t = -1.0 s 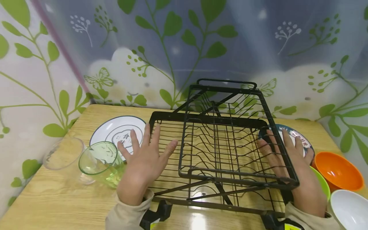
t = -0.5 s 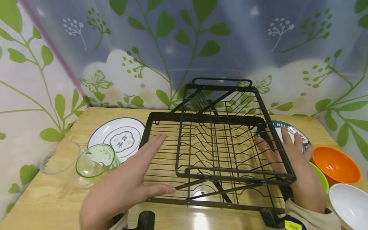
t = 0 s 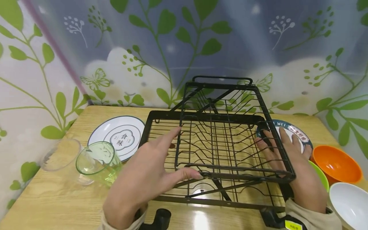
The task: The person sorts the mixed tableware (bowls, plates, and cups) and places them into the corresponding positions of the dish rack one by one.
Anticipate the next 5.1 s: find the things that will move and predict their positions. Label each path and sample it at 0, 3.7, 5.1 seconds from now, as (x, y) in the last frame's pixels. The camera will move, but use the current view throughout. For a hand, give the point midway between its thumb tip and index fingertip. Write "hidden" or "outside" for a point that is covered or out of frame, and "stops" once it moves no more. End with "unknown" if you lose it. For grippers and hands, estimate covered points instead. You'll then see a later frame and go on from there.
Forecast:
white bowl: (350, 205) hidden (257, 155)
left hand: (190, 146) (184, 163) (183, 163)

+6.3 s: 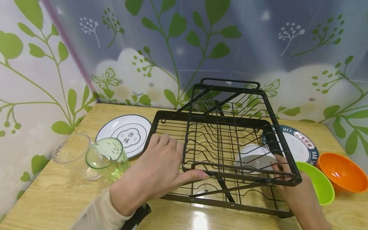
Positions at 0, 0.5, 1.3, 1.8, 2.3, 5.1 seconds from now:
right hand: (269, 159) (324, 171) (321, 193) (320, 195) (325, 195) unknown

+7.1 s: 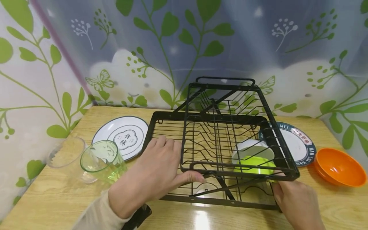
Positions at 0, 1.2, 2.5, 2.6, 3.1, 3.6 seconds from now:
right hand: (269, 174) (322, 174) (336, 182) (334, 182) (329, 183) (329, 180)

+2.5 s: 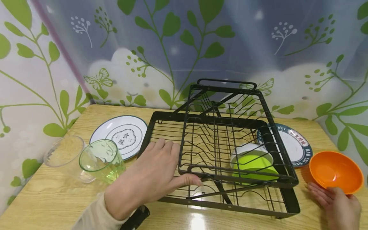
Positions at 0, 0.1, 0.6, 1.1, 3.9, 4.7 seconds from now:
orange bowl: (336, 172) (335, 173) (331, 172) (332, 171) (268, 194) (261, 186)
right hand: (331, 182) (329, 183) (324, 183) (325, 181) (286, 193) (279, 186)

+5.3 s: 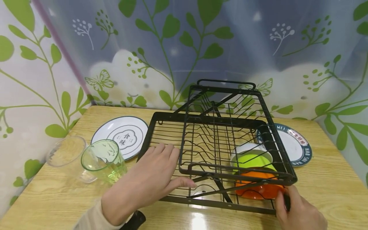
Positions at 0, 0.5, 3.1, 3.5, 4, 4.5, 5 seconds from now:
white plate with teal lettered rim: (284, 144) (284, 144) hidden (298, 148) (300, 148) stops
left hand: (185, 170) (185, 168) (189, 164) stops
right hand: (277, 185) (288, 180) unknown

